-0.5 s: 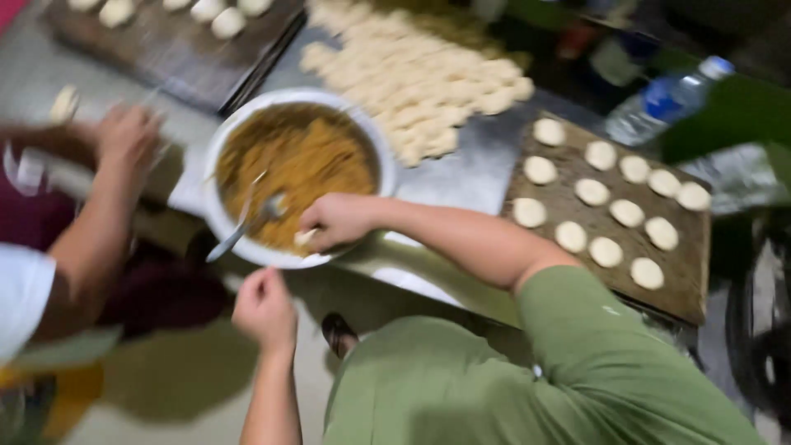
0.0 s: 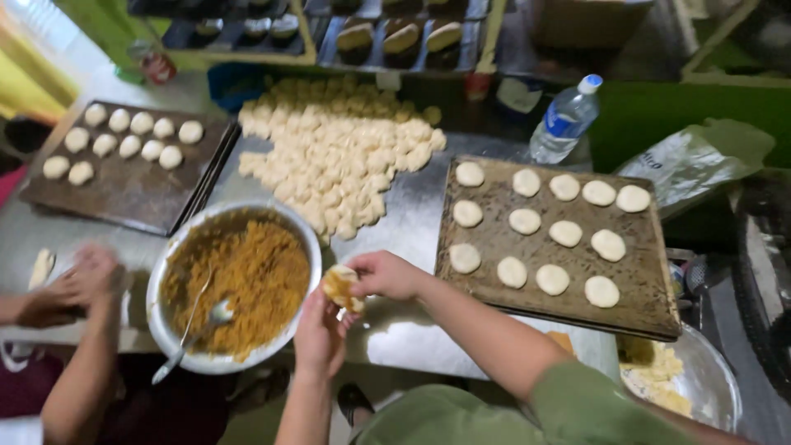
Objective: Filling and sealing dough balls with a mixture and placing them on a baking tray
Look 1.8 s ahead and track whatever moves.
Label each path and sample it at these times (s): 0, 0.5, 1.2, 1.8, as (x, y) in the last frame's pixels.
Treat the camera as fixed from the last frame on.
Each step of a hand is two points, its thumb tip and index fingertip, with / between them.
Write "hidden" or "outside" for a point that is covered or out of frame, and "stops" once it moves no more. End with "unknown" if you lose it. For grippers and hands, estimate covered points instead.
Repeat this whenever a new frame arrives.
dough piece with orange filling: (342, 288) (391, 304) (396, 314) (393, 318)
left hand: (322, 292)/(331, 279) (390, 303)/(380, 293) (390, 318)/(388, 322) (388, 325)/(385, 318)
right hand: (349, 293)/(341, 281) (398, 318)/(393, 282) (399, 320)/(406, 319) (401, 321)/(409, 312)

